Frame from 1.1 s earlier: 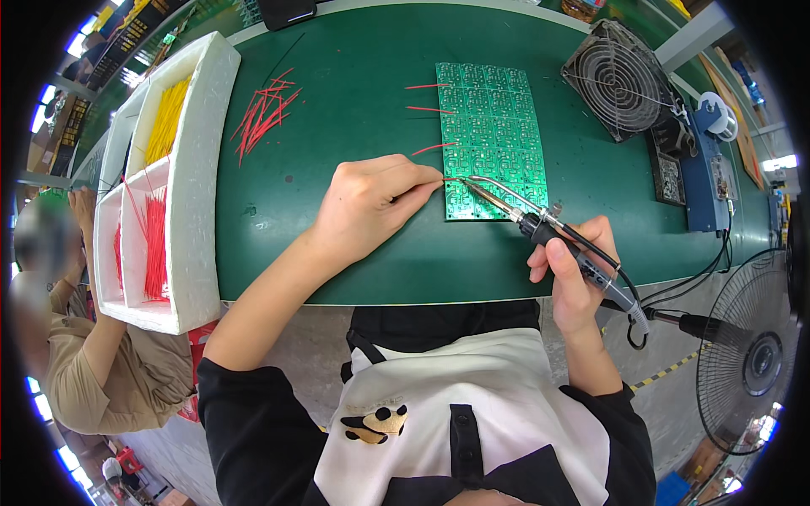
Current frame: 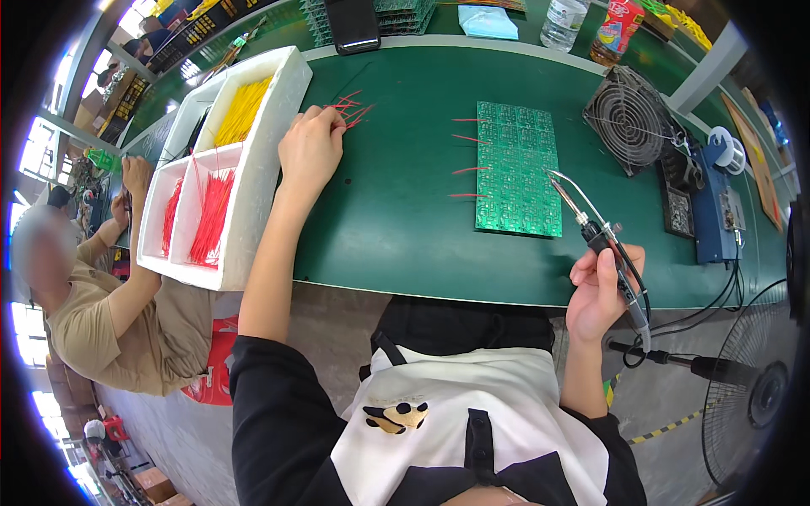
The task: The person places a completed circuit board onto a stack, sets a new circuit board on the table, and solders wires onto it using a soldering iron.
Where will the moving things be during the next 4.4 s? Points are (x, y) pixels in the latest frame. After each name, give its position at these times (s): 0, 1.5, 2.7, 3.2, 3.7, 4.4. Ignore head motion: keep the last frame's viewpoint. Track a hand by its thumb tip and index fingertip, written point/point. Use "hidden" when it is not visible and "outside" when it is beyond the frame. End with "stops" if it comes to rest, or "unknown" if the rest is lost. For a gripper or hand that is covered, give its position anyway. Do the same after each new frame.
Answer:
soldering iron with solder feed tube: (600, 243) (551, 291) (546, 291) (533, 304) (543, 302) (619, 238)
black smartphone: (353, 24) (353, 24) (353, 24) (353, 24) (353, 24) outside
left hand: (337, 129)/(338, 126) (460, 231)/(467, 226) (464, 234)/(465, 227) (465, 234)/(466, 228) (462, 230)/(467, 227) (374, 10)/(306, 10)
right hand: (609, 250)/(612, 247) (548, 300)/(560, 294) (546, 298)/(560, 297) (526, 309)/(542, 307) (535, 309)/(553, 304) (625, 247)/(626, 247)

